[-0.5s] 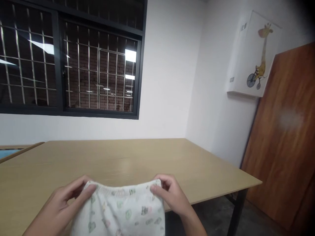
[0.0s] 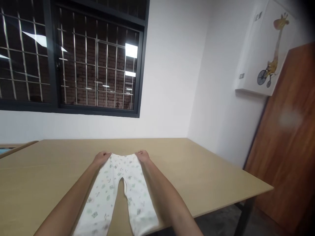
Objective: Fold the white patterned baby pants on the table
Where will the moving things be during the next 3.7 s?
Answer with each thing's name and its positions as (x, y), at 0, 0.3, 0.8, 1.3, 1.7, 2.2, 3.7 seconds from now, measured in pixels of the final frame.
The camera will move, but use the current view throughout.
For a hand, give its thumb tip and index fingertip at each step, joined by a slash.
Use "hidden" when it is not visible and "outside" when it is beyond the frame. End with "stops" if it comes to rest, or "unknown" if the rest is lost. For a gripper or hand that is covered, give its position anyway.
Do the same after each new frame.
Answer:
white patterned baby pants: (129, 180) (127, 180) (132, 175) (134, 174) (130, 173) (132, 173) (123, 161)
left hand: (111, 153)/(107, 158) (111, 162)/(112, 162) (120, 161)/(120, 157) (120, 165)/(120, 166) (114, 170)/(116, 169) (115, 165)/(115, 166) (115, 169)/(117, 167)
right hand: (136, 154)/(138, 156) (134, 162)/(133, 158) (139, 160)/(138, 161) (144, 160)/(143, 159) (141, 160)/(140, 160) (142, 155)/(140, 156) (136, 151)/(138, 154)

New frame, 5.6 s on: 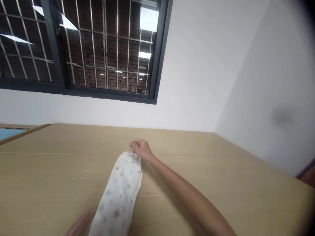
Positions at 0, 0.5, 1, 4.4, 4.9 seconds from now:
white patterned baby pants: (120, 195) (132, 192) (138, 184) (135, 184) (134, 179)
right hand: (131, 144)/(130, 146) (148, 222)/(138, 207) (147, 220)/(141, 207) (147, 168)/(143, 167) (147, 208)/(144, 195)

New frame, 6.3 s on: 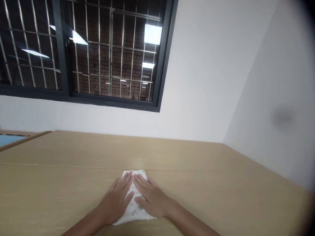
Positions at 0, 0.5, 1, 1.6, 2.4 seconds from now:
left hand: (133, 192)/(134, 176) (125, 183)/(126, 173) (117, 219)/(126, 211) (129, 184)/(130, 184) (133, 195)/(136, 181)
right hand: (136, 199)/(134, 179) (144, 196)/(141, 178) (147, 219)/(146, 208) (146, 182)/(146, 183) (138, 195)/(136, 181)

